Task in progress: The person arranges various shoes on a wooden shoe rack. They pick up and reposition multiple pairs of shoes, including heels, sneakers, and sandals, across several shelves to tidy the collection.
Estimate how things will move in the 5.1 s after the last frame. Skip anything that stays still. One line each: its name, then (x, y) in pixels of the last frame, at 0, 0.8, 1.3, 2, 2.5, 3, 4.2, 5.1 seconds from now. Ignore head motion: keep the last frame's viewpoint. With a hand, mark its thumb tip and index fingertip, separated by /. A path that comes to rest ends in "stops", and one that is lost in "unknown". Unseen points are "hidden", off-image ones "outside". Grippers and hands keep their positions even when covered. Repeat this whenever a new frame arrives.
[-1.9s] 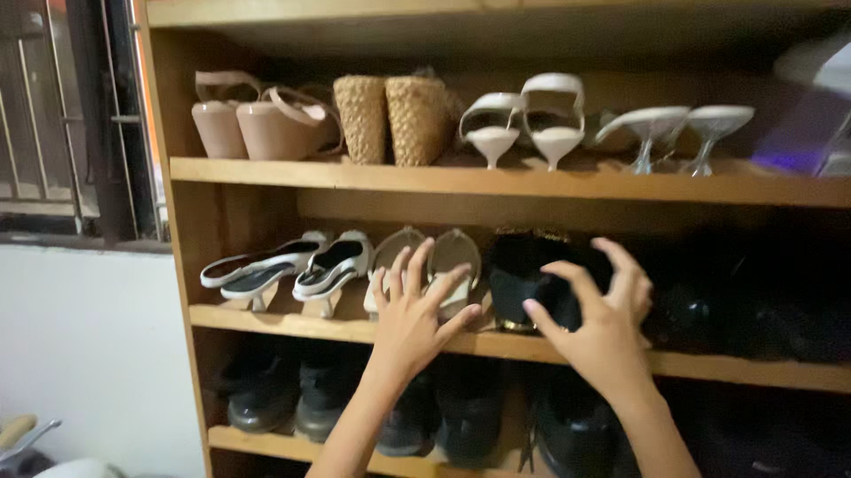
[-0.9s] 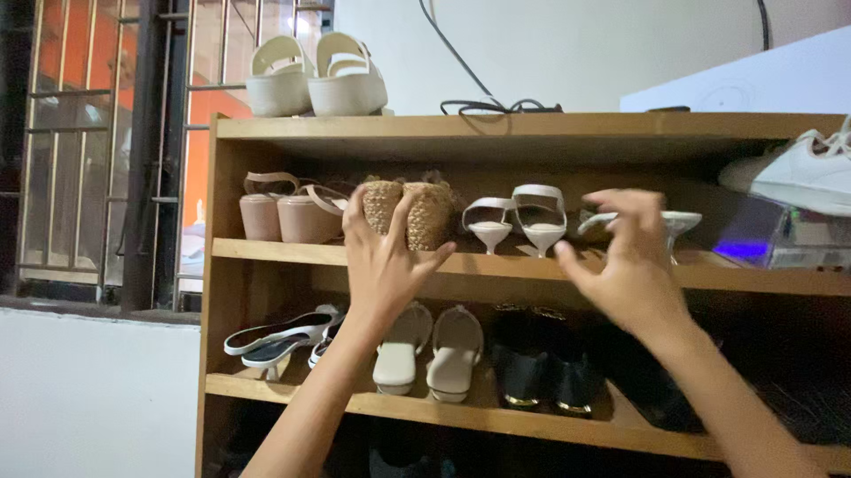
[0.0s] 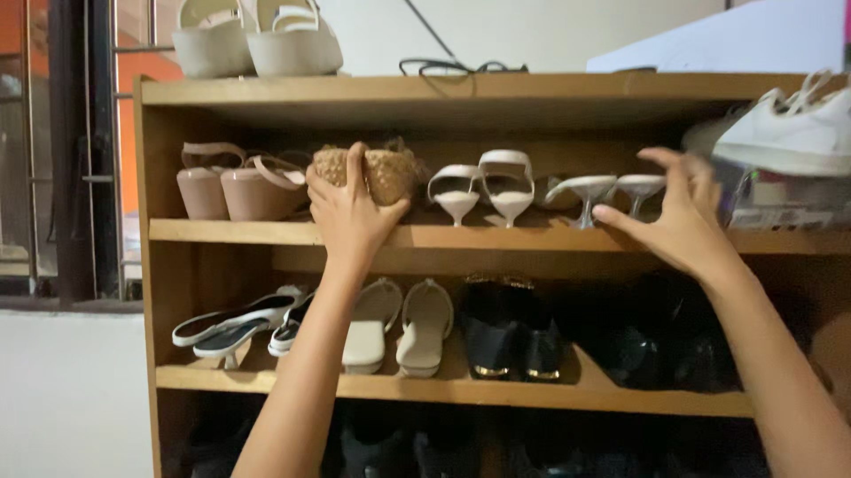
beige thong sandal: (371, 325) (371, 325) (344, 337) (308, 338) (314, 331) (338, 331) (330, 322) (330, 322)
beige thong sandal: (424, 328) (412, 325) (398, 332) (366, 332) (367, 328) (388, 328) (376, 333) (376, 333)
white slingback heel with black insole: (237, 328) (237, 328) (237, 328) (237, 328) (237, 328) (237, 328) (162, 335) (194, 346)
white slingback heel with black insole: (287, 329) (287, 329) (287, 329) (287, 329) (287, 329) (287, 329) (213, 338) (244, 347)
left hand: (403, 202)/(359, 141) (351, 375)/(339, 356) (353, 381)/(334, 367) (314, 379)/(293, 366) (325, 371)/(306, 349) (346, 369)/(331, 349) (178, 362)/(162, 341) (199, 378)/(189, 336)
right hand: (601, 219)/(647, 155) (383, 379)/(398, 335) (367, 385)/(370, 343) (346, 385)/(343, 345) (335, 377)/(346, 341) (356, 374)/(361, 339) (238, 349)/(204, 329) (277, 358)/(249, 326)

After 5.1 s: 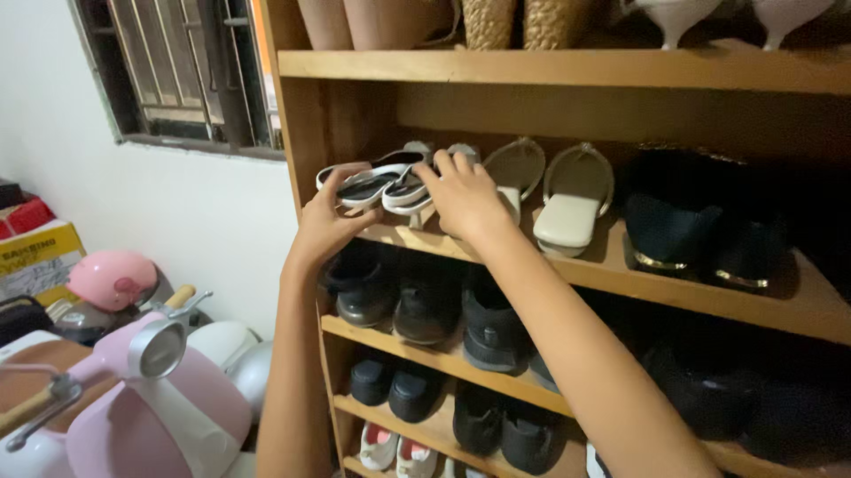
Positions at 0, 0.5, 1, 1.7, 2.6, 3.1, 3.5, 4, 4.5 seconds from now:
white slingback heel with black insole: (366, 181) (341, 169) hidden hidden hidden hidden hidden hidden hidden
left hand: (374, 214)/(362, 169) (268, 288)/(277, 280) (347, 350)/(357, 346) (530, 426)/(523, 393) (524, 429)/(512, 404) (513, 442)/(503, 414) outside outside outside/(484, 476)
right hand: (446, 206)/(419, 167) (318, 443)/(337, 425) outside (564, 465)/(570, 423) (562, 439)/(571, 424) (556, 448)/(565, 437) (541, 463)/(551, 444) outside outside

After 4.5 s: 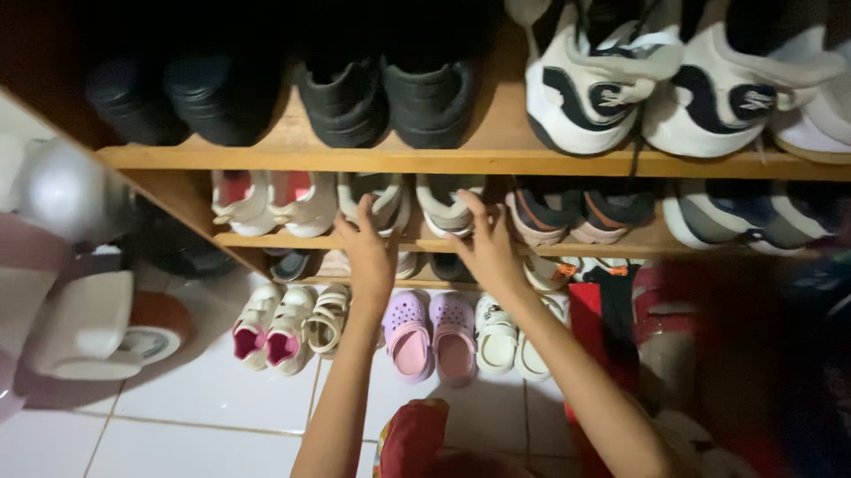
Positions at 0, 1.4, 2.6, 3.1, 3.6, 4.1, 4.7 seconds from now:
lilac child's clog: (407, 335) (407, 335) (407, 335) (407, 335) (407, 335) (404, 316) (397, 311)
lilac child's clog: (453, 339) (453, 339) (453, 339) (453, 339) (453, 339) (446, 315) (436, 309)
left hand: (393, 233)/(365, 195) (546, 289)/(555, 240) (422, 309)/(405, 276) (396, 272)/(391, 239) (394, 261)/(390, 242) (423, 362)/(419, 326) (397, 360)/(389, 328)
right hand: (448, 237)/(465, 191) (590, 239)/(609, 240) (462, 293)/(472, 265) (467, 293)/(456, 252) (470, 295)/(450, 260) (452, 365)/(427, 320) (420, 355)/(406, 308)

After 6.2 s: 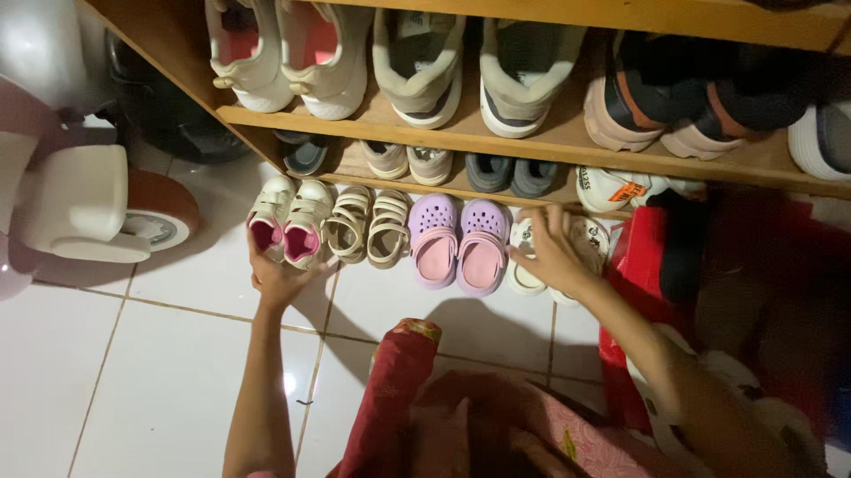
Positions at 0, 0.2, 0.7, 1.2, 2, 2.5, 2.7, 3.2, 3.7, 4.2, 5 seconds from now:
white child's sneaker with pink lining: (270, 219) (271, 217) (280, 220) (279, 222) (274, 223) (274, 225) (269, 223) (156, 326) hidden hidden hidden
left hand: (324, 262)/(248, 229) (261, 225)/(239, 222) (275, 199)/(260, 201) (265, 198)/(264, 200) (322, 246)/(268, 256) (312, 244)/(267, 268) (317, 247)/(264, 246) (437, 76)/outside unknown
right hand: (510, 251)/(521, 218) (543, 247)/(557, 220) (558, 254)/(567, 222) (545, 252)/(553, 218) (547, 250)/(551, 218) (546, 256)/(553, 219) (551, 245)/(555, 203) (826, 97)/outside unknown

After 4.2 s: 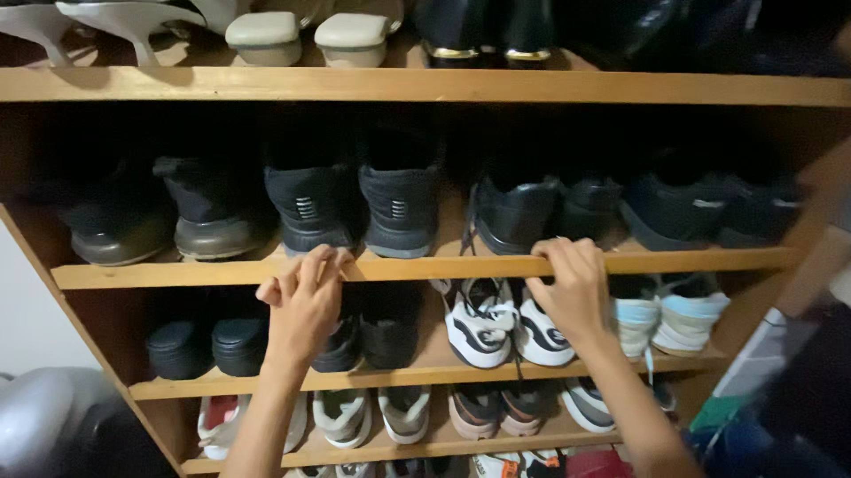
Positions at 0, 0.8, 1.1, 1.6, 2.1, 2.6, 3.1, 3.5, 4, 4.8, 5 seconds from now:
left hand: (332, 283)/(338, 251) (367, 280)/(325, 241) (365, 269)/(315, 233) (327, 72)/(310, 65) outside outside outside unknown
right hand: (531, 273)/(537, 255) (536, 259)/(561, 219) (549, 258)/(561, 216) outside outside outside unknown

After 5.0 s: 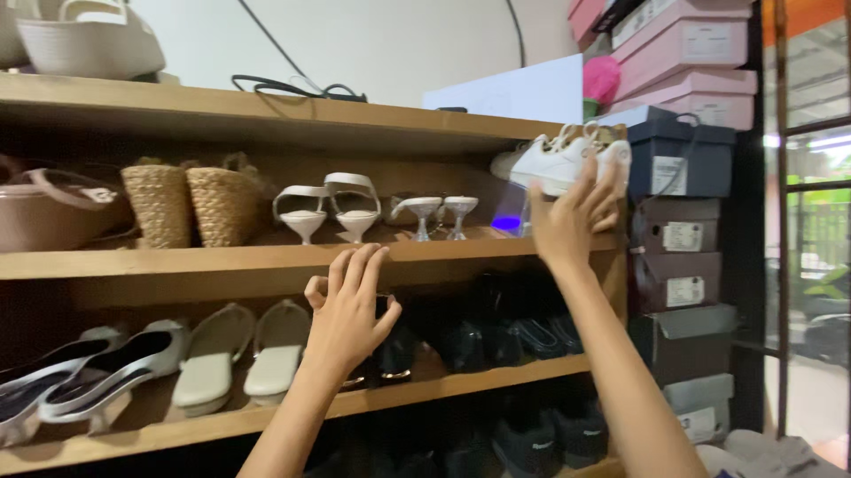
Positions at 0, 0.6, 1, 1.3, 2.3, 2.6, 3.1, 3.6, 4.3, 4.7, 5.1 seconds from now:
white mule with clear heel: (418, 214) (443, 235) (441, 222) (446, 222) (456, 228) (456, 231) (440, 245) stops
white mule with clear heel: (459, 212) (478, 232) (471, 224) (480, 222) (482, 228) (484, 230) (479, 244) stops
white ankle-strap heel: (300, 215) (300, 215) (300, 215) (300, 215) (300, 215) (300, 215) (300, 215) (299, 243) (310, 236) (326, 239) (328, 239)
white ankle-strap heel: (354, 208) (354, 208) (354, 208) (354, 208) (354, 208) (354, 208) (354, 208) (350, 236) (356, 234) (368, 239) (367, 240)
left hand: (393, 304)/(378, 252) (421, 257)/(422, 218) (427, 220)/(431, 210) (442, 224)/(442, 208) (453, 231)/(453, 215) (451, 233)/(454, 217) (430, 248)/(429, 215) (300, 260)/(306, 213) (317, 256)/(319, 239) (335, 258)/(340, 243) (337, 258)/(343, 242)
right hand: (530, 187)/(595, 151) (471, 237)/(463, 209) (467, 230)/(457, 206) (483, 226)/(471, 208) (491, 244)/(474, 203) (488, 249)/(474, 208) (436, 234)/(433, 197) (334, 268)/(342, 232) (344, 259)/(347, 237) (359, 264)/(359, 242) (377, 268)/(362, 238)

